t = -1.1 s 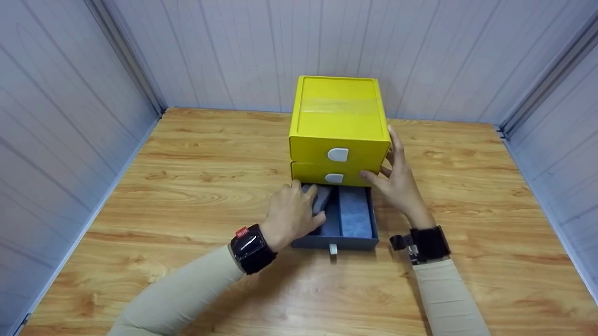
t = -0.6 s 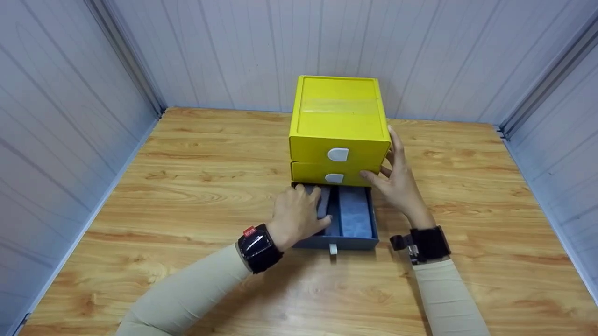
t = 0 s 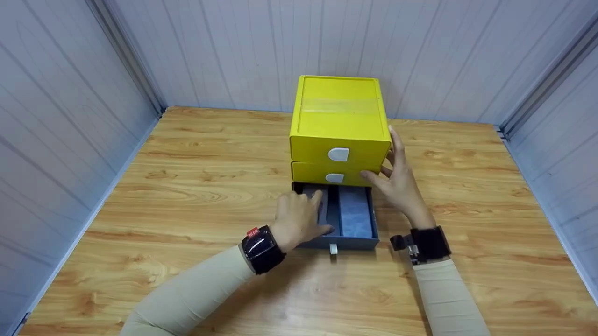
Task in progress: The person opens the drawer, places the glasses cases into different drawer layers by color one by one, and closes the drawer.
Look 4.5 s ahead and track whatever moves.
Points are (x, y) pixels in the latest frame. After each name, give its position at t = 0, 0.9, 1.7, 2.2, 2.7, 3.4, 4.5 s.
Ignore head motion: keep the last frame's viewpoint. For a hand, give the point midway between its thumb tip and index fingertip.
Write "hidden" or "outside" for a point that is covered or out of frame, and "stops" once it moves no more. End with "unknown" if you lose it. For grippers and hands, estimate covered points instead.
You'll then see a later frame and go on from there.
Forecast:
dark blue drawer with white pull tab: (335, 223) (335, 223) (335, 223) (335, 223) (335, 223) (335, 222) (333, 203)
left hand: (320, 215) (330, 219) (329, 260) (331, 258) (337, 255) (337, 248) (335, 218)

